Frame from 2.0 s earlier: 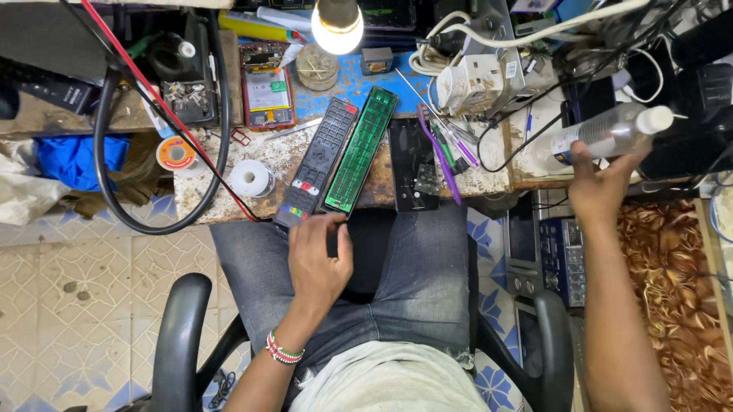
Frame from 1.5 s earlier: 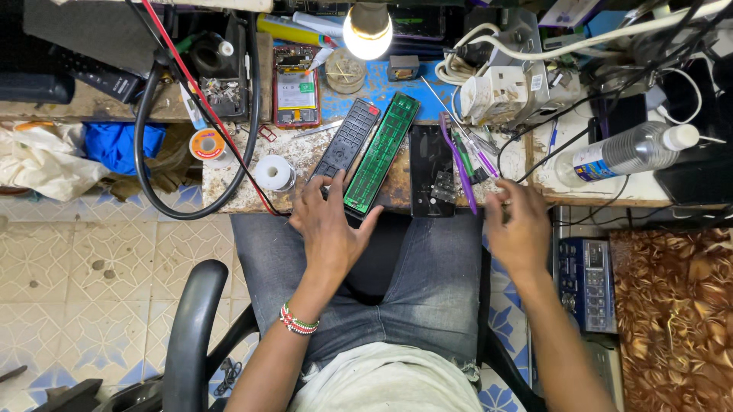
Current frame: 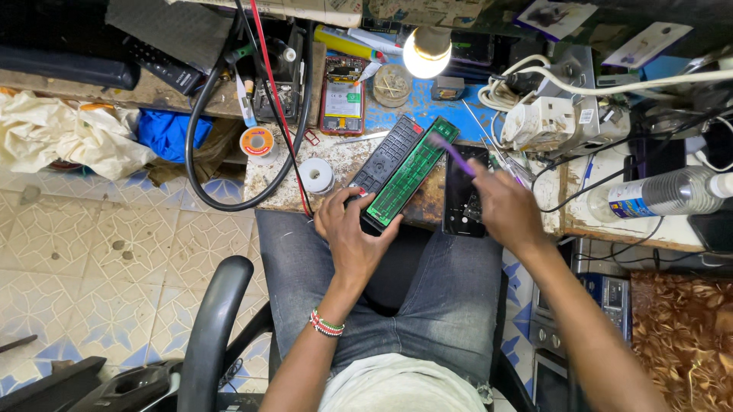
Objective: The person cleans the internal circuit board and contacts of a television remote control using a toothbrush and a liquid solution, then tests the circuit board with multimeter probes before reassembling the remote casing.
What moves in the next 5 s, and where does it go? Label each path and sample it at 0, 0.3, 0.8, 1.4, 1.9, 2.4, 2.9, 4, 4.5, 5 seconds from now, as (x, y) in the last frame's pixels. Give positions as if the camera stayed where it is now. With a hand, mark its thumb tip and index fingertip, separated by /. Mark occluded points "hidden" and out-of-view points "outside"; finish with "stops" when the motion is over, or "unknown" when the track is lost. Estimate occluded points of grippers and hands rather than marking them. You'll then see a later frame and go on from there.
purple toothbrush: (470, 169) (442, 191) (439, 202) (428, 216) (413, 229) (425, 218) (432, 210) (450, 170) (453, 182) (430, 225)
right hand: (481, 181)/(469, 165) (456, 210)/(441, 187) (459, 224)/(442, 198) (445, 239)/(432, 215) (432, 252)/(417, 228) (440, 240)/(430, 220) (444, 232)/(435, 209) (457, 192)/(454, 172) (459, 203)/(457, 179) (445, 250)/(435, 227)

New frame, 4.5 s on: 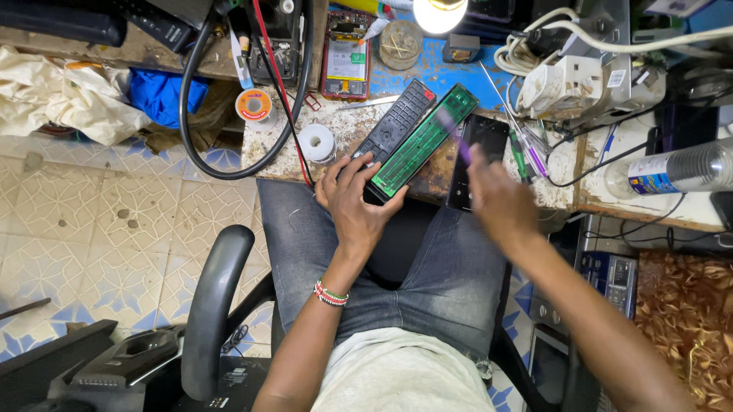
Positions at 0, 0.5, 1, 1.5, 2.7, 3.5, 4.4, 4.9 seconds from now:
clear plastic bottle with white cap: (673, 172) (673, 172) (673, 172) (673, 172) (583, 176) (578, 140) (606, 165) (718, 175)
purple toothbrush: (464, 150) (437, 195) (425, 212) (476, 206) (350, 214) (287, 215) (290, 216) (303, 211)
left hand: (405, 187)/(377, 166) (404, 186)/(378, 165) (405, 187)/(379, 165) (431, 215)/(406, 184) (358, 202)/(395, 215) (293, 205)/(333, 216) (296, 205)/(334, 217) (302, 198)/(349, 204)
right hand: (470, 172)/(468, 146) (452, 222)/(442, 198) (435, 233)/(431, 211) (481, 235)/(474, 225) (562, 210)/(604, 134) (515, 144)/(517, 99) (550, 147)/(549, 110) (691, 180)/outside

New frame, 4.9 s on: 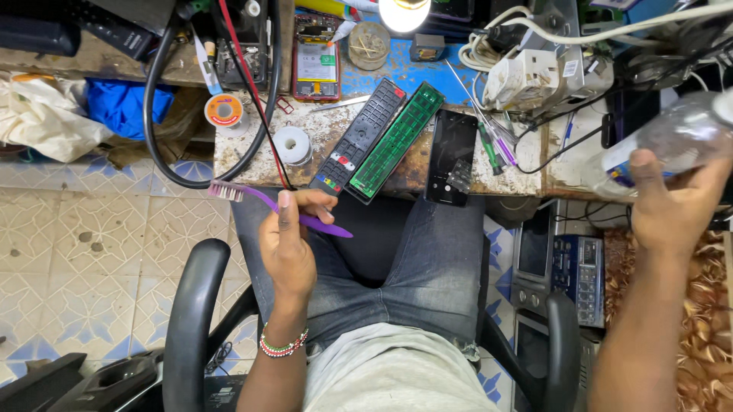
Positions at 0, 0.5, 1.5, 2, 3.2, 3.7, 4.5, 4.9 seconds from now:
clear plastic bottle with white cap: (662, 145) (637, 157) stops
purple toothbrush: (282, 209) (363, 215) (407, 191) (401, 211) (431, 142) (439, 142) (419, 165) (404, 198)
left hand: (280, 196)/(328, 200) (366, 197)/(396, 201) (378, 199)/(355, 169) stops
right hand: (640, 151)/(698, 119) (639, 178)/(658, 205) (432, 216)/(410, 196) (423, 234)/(405, 216) (441, 176)/(433, 145) (447, 176)/(440, 143) (431, 199)/(422, 170) (422, 224)/(407, 203)

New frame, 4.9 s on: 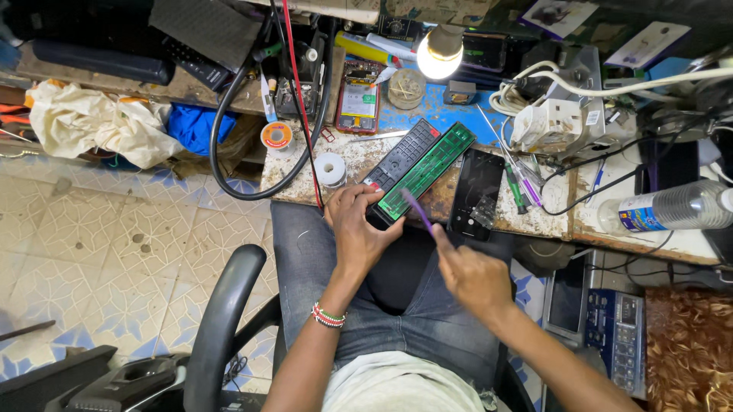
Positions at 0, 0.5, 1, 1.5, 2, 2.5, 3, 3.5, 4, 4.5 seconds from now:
purple toothbrush: (429, 227) (438, 217) (467, 166) (481, 164) (419, 212) (421, 227) (462, 184) (460, 168) (434, 213) (419, 249)
right hand: (445, 253)/(432, 231) (449, 246)/(440, 221) (467, 195)/(464, 170) (485, 192)/(483, 167) (434, 245)/(420, 219) (437, 260)/(425, 236) (470, 212)/(463, 189) (463, 199)/(457, 173) (443, 243)/(433, 216) (430, 273)/(422, 253)

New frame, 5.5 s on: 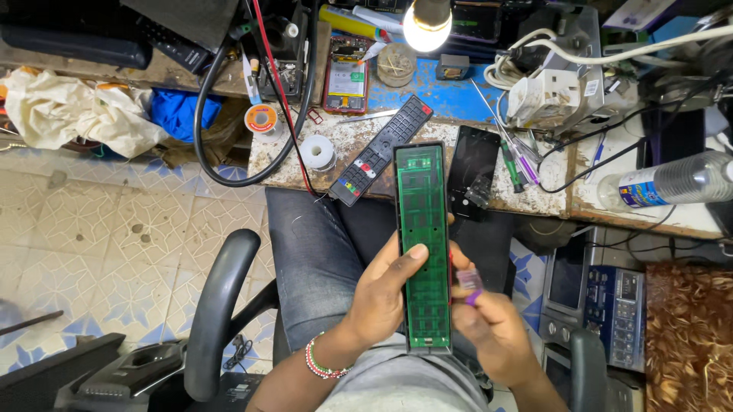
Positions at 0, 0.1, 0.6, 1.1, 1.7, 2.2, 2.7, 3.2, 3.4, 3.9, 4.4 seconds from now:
purple toothbrush: (472, 294) (530, 278) (593, 189) (585, 176) stops
remote casing with green circuit board: (424, 247) (417, 250) (453, 298) (453, 292) (446, 283) (445, 288) (434, 282) stops
small transparent button contact sheet: (479, 192) (479, 192) (479, 192) (479, 192) (479, 192) (479, 192) (479, 192) (485, 186) (482, 181) stops
left hand: (423, 247)/(448, 223) (424, 259)/(441, 229) (440, 317)/(483, 276) (475, 344)/(482, 310) (402, 259)/(480, 270) (395, 280)/(472, 277) (385, 271)/(463, 266) (392, 272)/(468, 266) (395, 272)/(467, 266) (396, 268)/(467, 265) (398, 267)/(469, 264)
right hand: (464, 312)/(433, 303) (532, 284)/(486, 271) (591, 205)/(609, 182) (603, 201)/(606, 184) (505, 292)/(481, 246) (517, 320)/(487, 253) (500, 210)/(500, 191) (495, 200)/(496, 194) (500, 199)/(501, 183) (502, 192)/(497, 181) (499, 190)/(496, 179)

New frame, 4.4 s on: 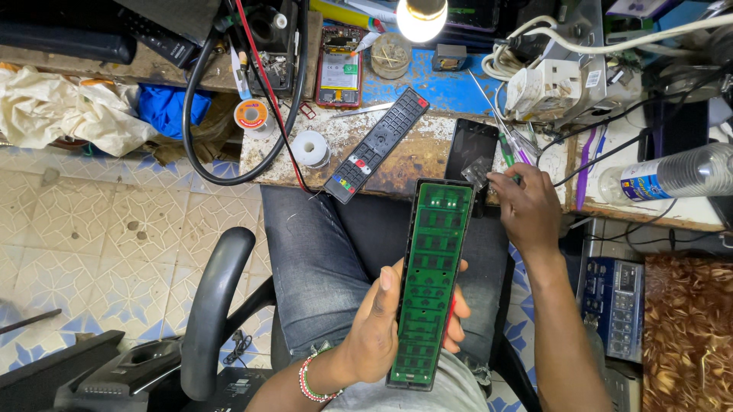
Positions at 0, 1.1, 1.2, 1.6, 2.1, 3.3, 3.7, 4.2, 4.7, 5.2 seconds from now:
remote casing with green circuit board: (429, 285) (403, 241) (404, 242) (411, 249) (406, 250) (410, 250) (410, 251) (406, 247) (153, 391) (198, 341)
small transparent button contact sheet: (476, 174) (427, 277) (419, 282) (388, 299) (394, 292) (410, 304) (410, 304) (440, 316) (552, 320) outside
left hand: (388, 273)/(462, 266) (376, 226)/(423, 223) (376, 226)/(426, 224) (381, 227)/(424, 233) (368, 225)/(415, 233) (406, 240)/(424, 219) (405, 240)/(425, 225) (390, 228)/(420, 208) (259, 395)/(173, 309) (281, 338)/(190, 284)
right hand: (496, 185)/(492, 175) (459, 267)/(457, 271) (460, 268)/(457, 270) (434, 281)/(431, 290) (428, 263)/(422, 269) (439, 250)/(431, 259) (438, 250)/(432, 258) (455, 250)/(444, 258) (521, 243)/(503, 241) (563, 272)/(545, 267)

